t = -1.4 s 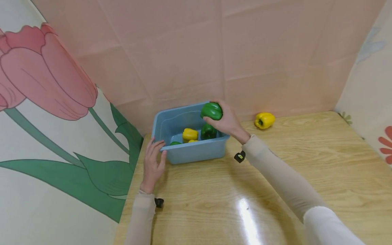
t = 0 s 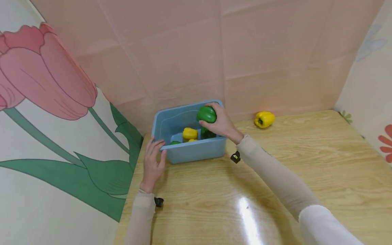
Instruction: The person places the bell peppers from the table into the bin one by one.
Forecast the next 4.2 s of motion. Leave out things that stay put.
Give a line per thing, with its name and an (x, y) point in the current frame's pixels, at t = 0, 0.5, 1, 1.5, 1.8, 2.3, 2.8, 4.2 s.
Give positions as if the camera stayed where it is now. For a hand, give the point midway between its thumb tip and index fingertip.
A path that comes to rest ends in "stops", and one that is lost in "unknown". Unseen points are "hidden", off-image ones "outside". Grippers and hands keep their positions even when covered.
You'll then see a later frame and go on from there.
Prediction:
green bell pepper: (206, 115) (205, 117) (204, 120) (204, 120) (198, 132) stops
right hand: (209, 114) (208, 116) (207, 118) (206, 119) (206, 119) (206, 118) (206, 118) (217, 115)

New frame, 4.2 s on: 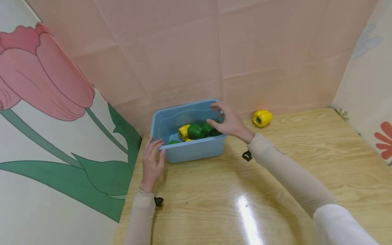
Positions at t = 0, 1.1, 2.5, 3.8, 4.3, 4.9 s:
right hand: (215, 114) (230, 110) (246, 109) (255, 105) (257, 107) (261, 109)

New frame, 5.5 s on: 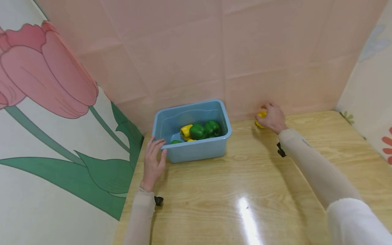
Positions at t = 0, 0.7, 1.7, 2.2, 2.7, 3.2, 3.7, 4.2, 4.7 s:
yellow bell pepper: (262, 119) (262, 119) (264, 119) (265, 120) (266, 120) (266, 122) (266, 122) (269, 122) (270, 121)
right hand: (266, 112) (268, 115) (269, 118) (270, 118) (270, 119) (269, 122) (269, 123) (272, 123) (273, 122)

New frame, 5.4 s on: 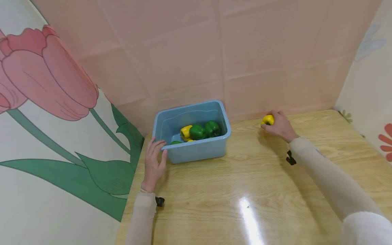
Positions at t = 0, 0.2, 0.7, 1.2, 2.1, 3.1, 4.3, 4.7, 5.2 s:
yellow bell pepper: (268, 121) (269, 121) (270, 120) (270, 122) (269, 123) (263, 121) (257, 114) (254, 112) (252, 108)
right hand: (272, 120) (272, 120) (273, 118) (274, 119) (274, 118) (267, 115) (259, 108) (257, 105) (255, 102)

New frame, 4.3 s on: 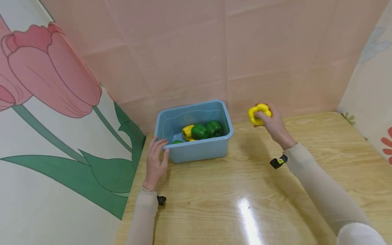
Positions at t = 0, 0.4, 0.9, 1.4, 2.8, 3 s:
yellow bell pepper: (260, 114) (257, 112) (255, 109) (251, 107) (236, 100) (234, 100)
right hand: (262, 108) (260, 106) (258, 103) (255, 101) (240, 95) (238, 94)

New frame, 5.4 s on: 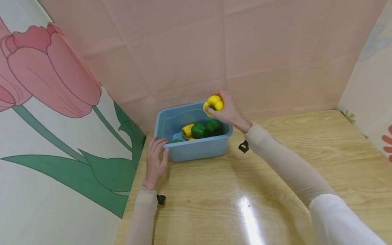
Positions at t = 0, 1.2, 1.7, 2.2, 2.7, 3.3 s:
yellow bell pepper: (213, 105) (208, 112) (207, 113) (202, 132) stops
right hand: (216, 103) (209, 111) (208, 113) (207, 114) (209, 114) (217, 117)

